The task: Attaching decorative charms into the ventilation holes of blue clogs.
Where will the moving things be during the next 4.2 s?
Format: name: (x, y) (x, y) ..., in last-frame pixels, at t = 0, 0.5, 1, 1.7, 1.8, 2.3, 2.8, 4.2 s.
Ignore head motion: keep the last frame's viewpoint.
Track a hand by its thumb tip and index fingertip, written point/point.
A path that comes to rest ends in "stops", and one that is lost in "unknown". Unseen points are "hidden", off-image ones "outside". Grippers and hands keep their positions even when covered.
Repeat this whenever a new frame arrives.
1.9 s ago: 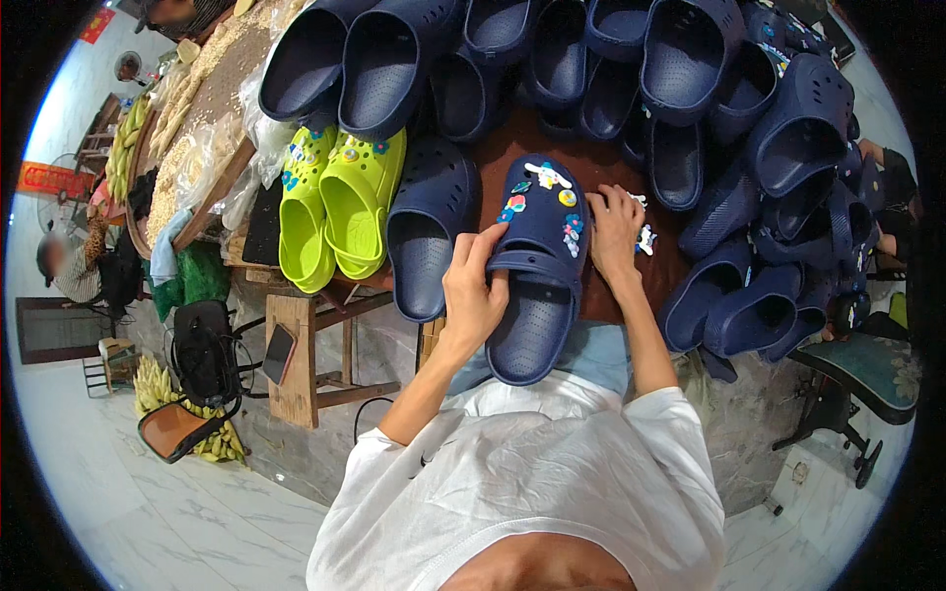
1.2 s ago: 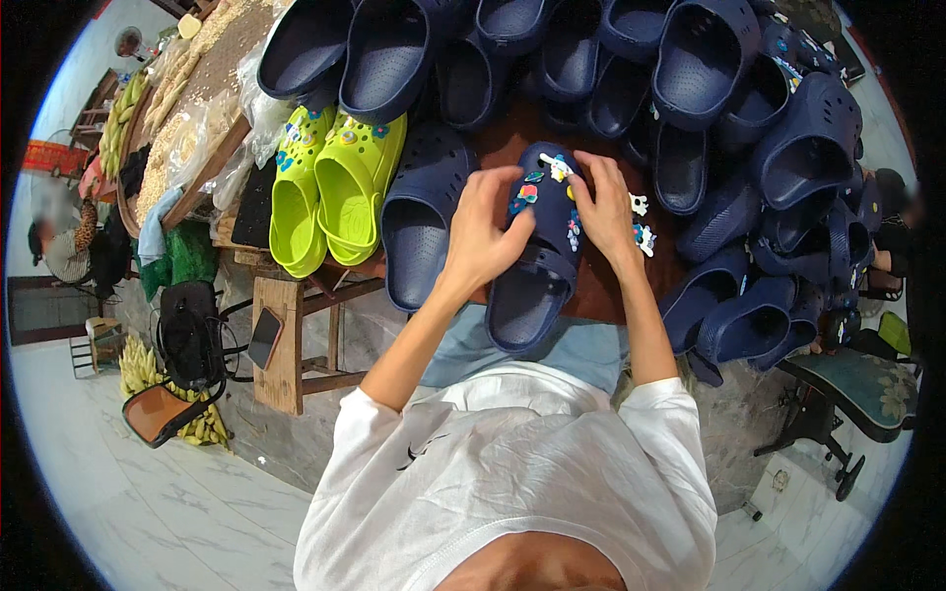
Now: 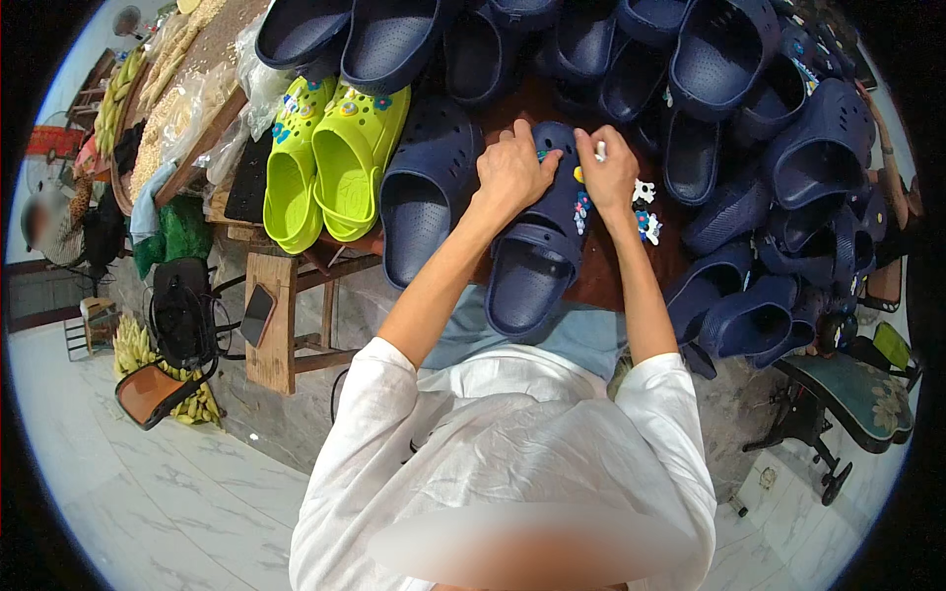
round yellow charm: (579, 174) (584, 174) (591, 182) (602, 193) stops
left hand: (557, 154)/(522, 133) (544, 150)/(530, 145) (545, 144)/(532, 140) (622, 193)/(616, 172) (606, 178)/(594, 156) (544, 183)/(504, 169) (526, 170)/(517, 164) (628, 207)/(625, 177)
right hand: (580, 134)/(594, 146) (568, 170)/(599, 176) (602, 174)/(606, 174) (641, 199)/(639, 188) (633, 197)/(630, 186) (555, 178)/(549, 160) (538, 176)/(531, 160) (630, 210)/(635, 197)

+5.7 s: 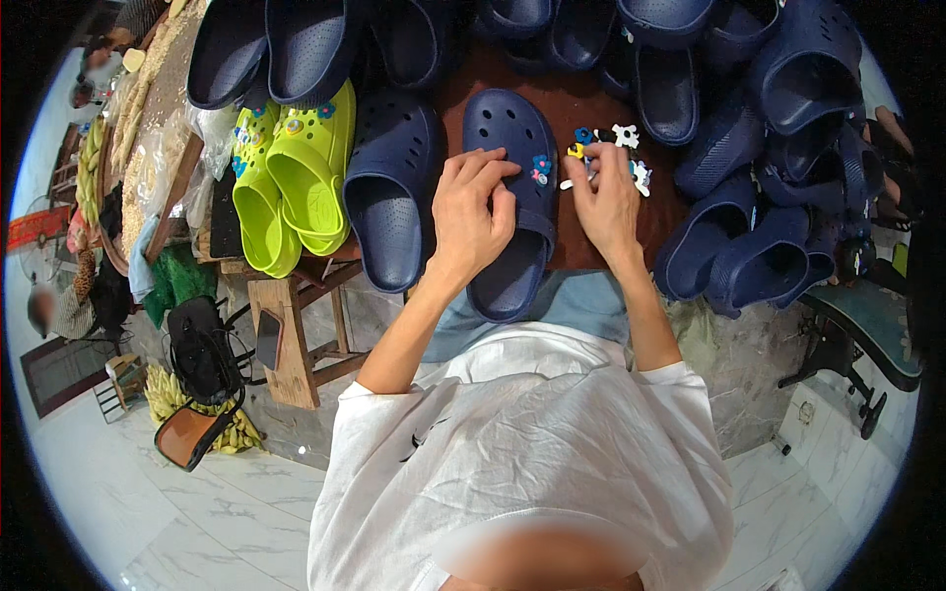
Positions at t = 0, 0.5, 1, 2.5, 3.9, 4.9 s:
navy clog with heel strap: (517, 204) (521, 206) (520, 203) (495, 200) (511, 198) (526, 144)
left hand: (496, 186)/(511, 169) (497, 188)/(511, 172) (495, 186)/(510, 170) (474, 187)/(491, 170) (506, 207)/(490, 181) (503, 260)/(461, 204)
right hand: (567, 159)/(587, 153) (535, 163)/(557, 152) (538, 167)/(557, 159) (522, 172)/(541, 165) (529, 242)/(552, 195) (549, 250)/(574, 202)

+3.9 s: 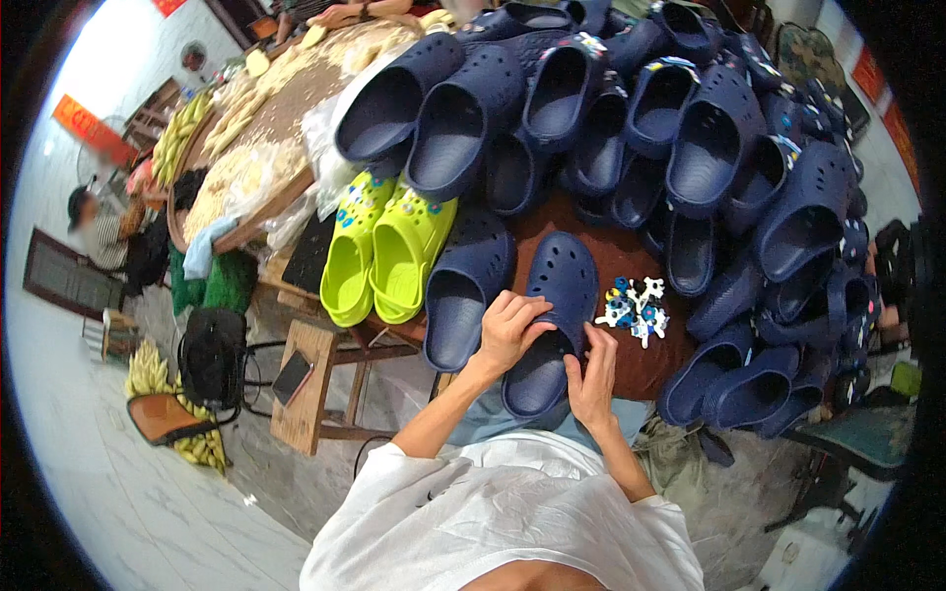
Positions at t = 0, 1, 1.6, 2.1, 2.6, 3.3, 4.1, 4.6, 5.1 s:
navy clog with heel strap: (554, 322) (572, 282) (485, 246) (484, 243) (487, 181) (561, 110) (563, 103) stops
small navy clog with red charm: (562, 92) (562, 92) (565, 86) (575, 85) (609, 238) (552, 322) stops
white bunny charm: (591, 46) (591, 46) (591, 46) (591, 46) (591, 46) (591, 46) (572, 247) (580, 247) (602, 257)
left hand: (551, 326)/(545, 303) (540, 367)/(519, 315) (467, 347)/(444, 295) (463, 345)/(440, 292) (460, 278)/(437, 218) (529, 114)/(540, 118) (550, 265)/(553, 235) (565, 261)/(567, 242) (577, 269)/(577, 258)
right hand: (562, 357)/(588, 325) (576, 366)/(603, 333) (565, 132)/(596, 132) (581, 128)/(601, 133) (602, 321)/(618, 305) (570, 384)/(586, 365) (573, 261)/(587, 244) (572, 262)/(589, 254) (604, 262)/(610, 250)

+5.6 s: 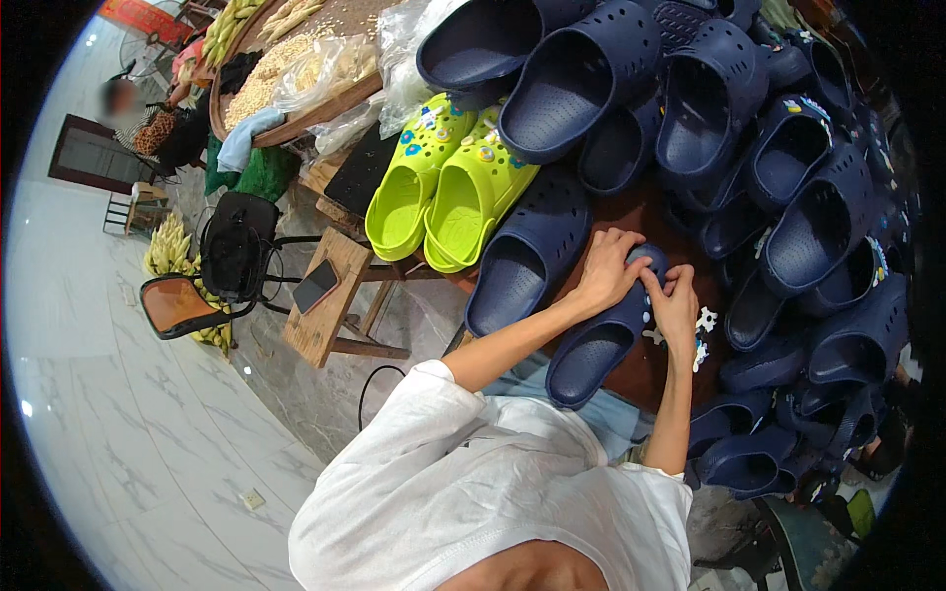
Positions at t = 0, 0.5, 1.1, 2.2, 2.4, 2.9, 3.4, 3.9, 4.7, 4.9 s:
left hand: (644, 261)/(639, 240) (647, 261)/(635, 239) (649, 269)/(661, 247) (639, 264)/(662, 254) (637, 263)/(662, 251) (640, 258)/(662, 247) (624, 315)/(618, 257) (602, 315)/(610, 260) (579, 316)/(592, 270) (574, 304)/(594, 270)
right hand: (641, 273)/(670, 277) (645, 277)/(665, 285) (665, 284)/(668, 290) (670, 306)/(670, 307) (666, 308)/(673, 314) (645, 305)/(646, 316) (653, 312)/(648, 319) (655, 311)/(643, 318) (665, 296)/(669, 293) (619, 280)/(616, 267)

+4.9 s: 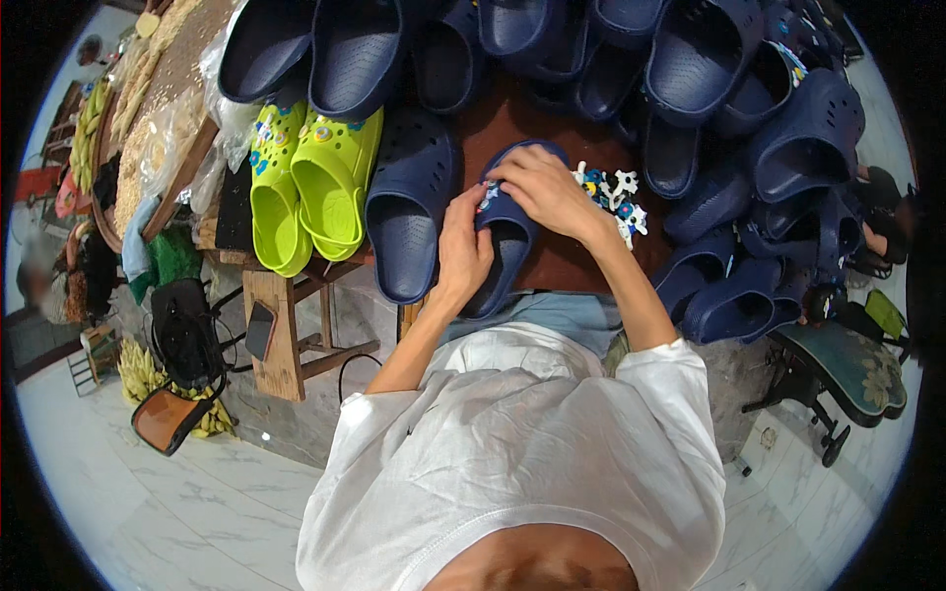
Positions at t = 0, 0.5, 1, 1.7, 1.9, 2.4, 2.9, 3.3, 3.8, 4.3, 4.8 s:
blue and pink cartoon charm: (489, 194) (488, 196) (489, 196) (489, 195) (490, 195) (488, 205) (493, 199) (493, 199) (488, 198) (543, 188) (596, 180)
left hand: (478, 228)/(480, 187) (472, 227)/(473, 205) (473, 226)/(472, 204) (475, 230)/(472, 208) (478, 229)/(476, 207) (479, 234)/(478, 209) (477, 229)/(477, 206) (490, 228)/(480, 205) (500, 225)/(482, 210) (495, 224)/(476, 211) (499, 228)/(491, 196)
right hand: (509, 184)/(501, 174) (499, 194)/(478, 193) (474, 190)/(482, 188) (459, 183)/(481, 184) (469, 169)/(480, 171) (474, 185)/(492, 180) (480, 165)/(502, 169) (562, 140)/(578, 161) (498, 186)/(498, 181) (473, 197)/(496, 191) (567, 161)/(584, 177)

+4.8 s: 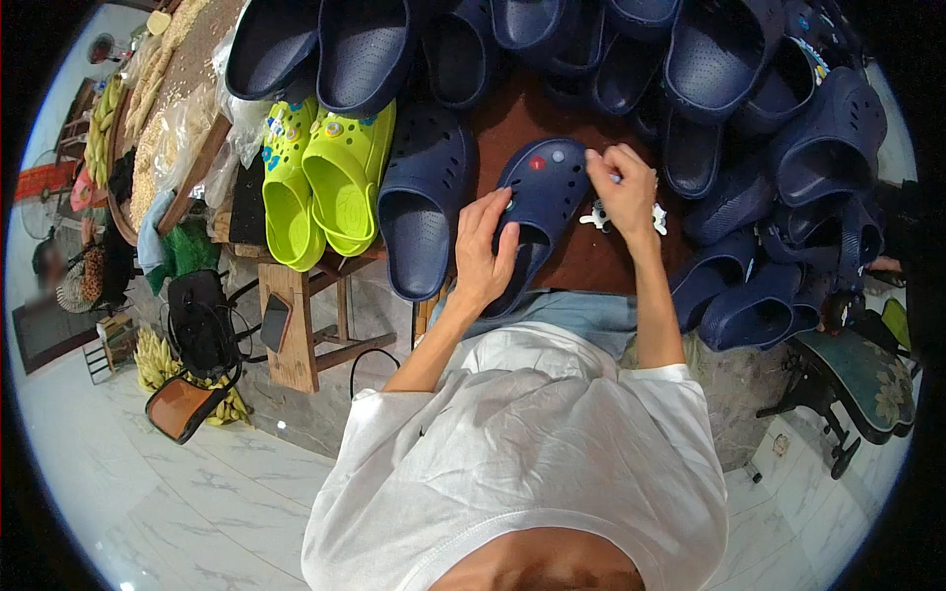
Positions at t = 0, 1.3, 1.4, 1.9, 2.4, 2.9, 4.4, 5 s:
small navy clog with red charm: (532, 222) (526, 230) (527, 230) (523, 231) (528, 222) (513, 218) (578, 217) (570, 225)
plain navy clog: (423, 199) (423, 199) (423, 199) (423, 199) (423, 199) (423, 199) (424, 193) (444, 213)
left hand: (514, 225)/(506, 192) (499, 218)/(497, 224) (504, 211)/(499, 216) (636, 190)/(627, 178) (579, 248)/(577, 185) (533, 244)/(521, 194) (459, 214)/(421, 198) (478, 236)/(457, 212)
right hand: (586, 158)/(602, 174) (546, 240)/(541, 207) (545, 240)/(545, 205) (563, 274)/(591, 245) (615, 232)/(667, 217) (599, 218)/(651, 204) (568, 296)/(585, 270) (568, 301)/(585, 275)

